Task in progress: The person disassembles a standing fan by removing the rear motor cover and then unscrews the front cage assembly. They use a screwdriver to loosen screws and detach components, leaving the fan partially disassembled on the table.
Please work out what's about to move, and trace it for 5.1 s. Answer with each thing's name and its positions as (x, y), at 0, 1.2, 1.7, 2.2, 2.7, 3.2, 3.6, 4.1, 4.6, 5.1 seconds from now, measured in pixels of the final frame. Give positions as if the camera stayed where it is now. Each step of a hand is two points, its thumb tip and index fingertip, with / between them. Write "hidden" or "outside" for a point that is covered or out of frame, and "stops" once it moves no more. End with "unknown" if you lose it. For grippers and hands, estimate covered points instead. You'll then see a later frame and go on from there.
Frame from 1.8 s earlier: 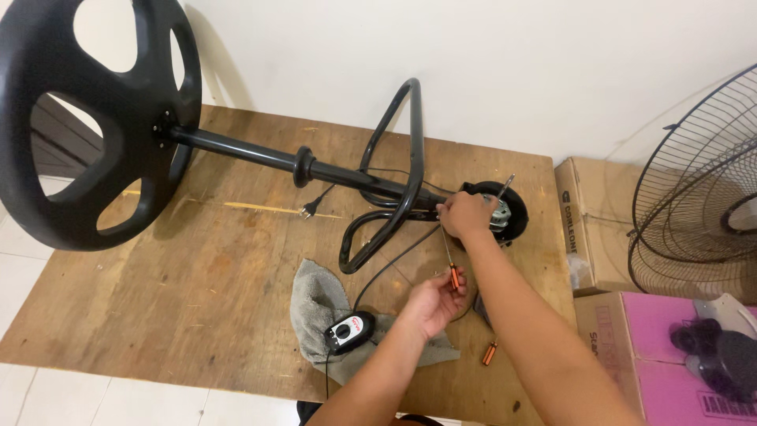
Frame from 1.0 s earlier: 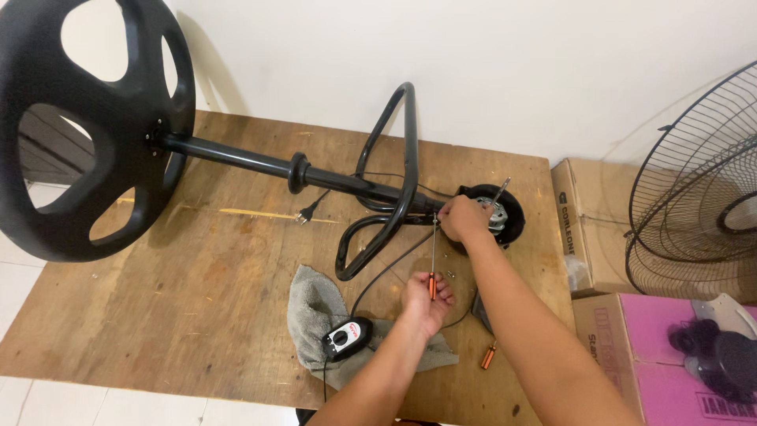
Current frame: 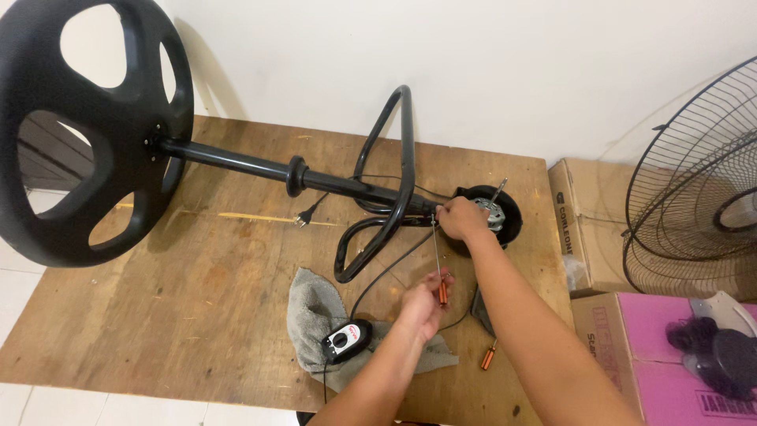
left hand: (439, 277)/(447, 270) (436, 261)/(445, 266) (426, 273)/(451, 281) (436, 278)/(441, 285) (436, 276)/(445, 286) (427, 273)/(431, 288) (443, 272)/(449, 282) (440, 279)/(448, 275) (423, 271)/(440, 268) (429, 267)/(439, 276)
right hand: (438, 209)/(441, 219) (425, 224)/(436, 224) (433, 217)/(439, 223) (440, 209)/(439, 222) (438, 213)/(439, 221) (438, 218)/(441, 219) (439, 221)/(438, 220) (439, 220)/(438, 220) stops

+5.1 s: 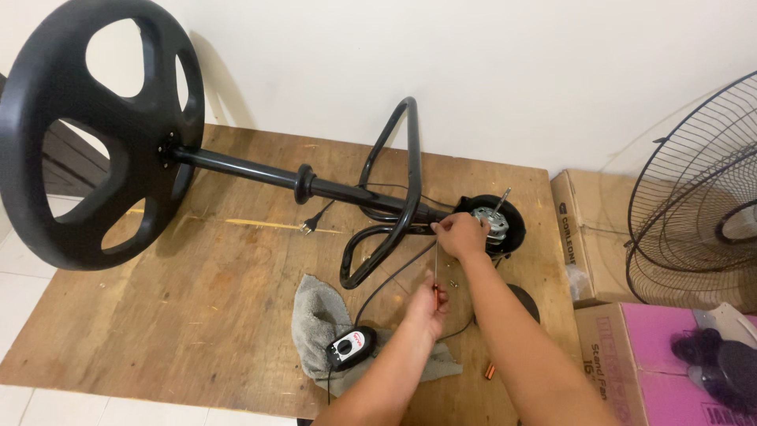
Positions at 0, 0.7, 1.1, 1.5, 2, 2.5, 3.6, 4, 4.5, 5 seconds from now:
long screwdriver with orange handle: (435, 276) (457, 278) (440, 271) (442, 278) (447, 276) (434, 270) (440, 276) (443, 276) (448, 275) (438, 276)
left hand: (431, 275)/(440, 284) (459, 283)/(465, 284) (453, 277)/(453, 285) (441, 274)/(451, 275) (445, 286)/(459, 291) (442, 268)/(439, 285) (437, 273)/(443, 286) (444, 285)/(452, 290) (446, 289)/(453, 293) (432, 281)/(448, 284)
right hand: (434, 227)/(441, 231) (432, 230)/(439, 229) (432, 229)/(440, 229) (433, 227)/(441, 230) (435, 221)/(441, 226) (432, 227)/(441, 231) (435, 245)/(436, 250) (440, 242)/(434, 244) (441, 237)/(432, 243) (437, 241)/(428, 243)

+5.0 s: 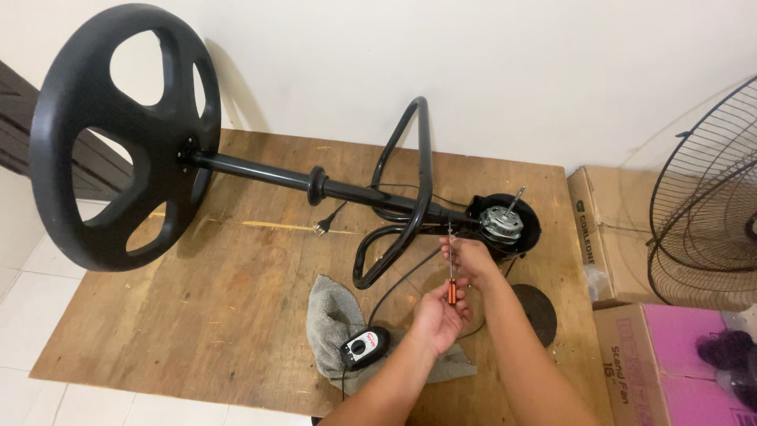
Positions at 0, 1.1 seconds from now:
long screwdriver with orange handle: (452, 275) (415, 265)
left hand: (446, 280)/(462, 283) (413, 282)/(402, 285)

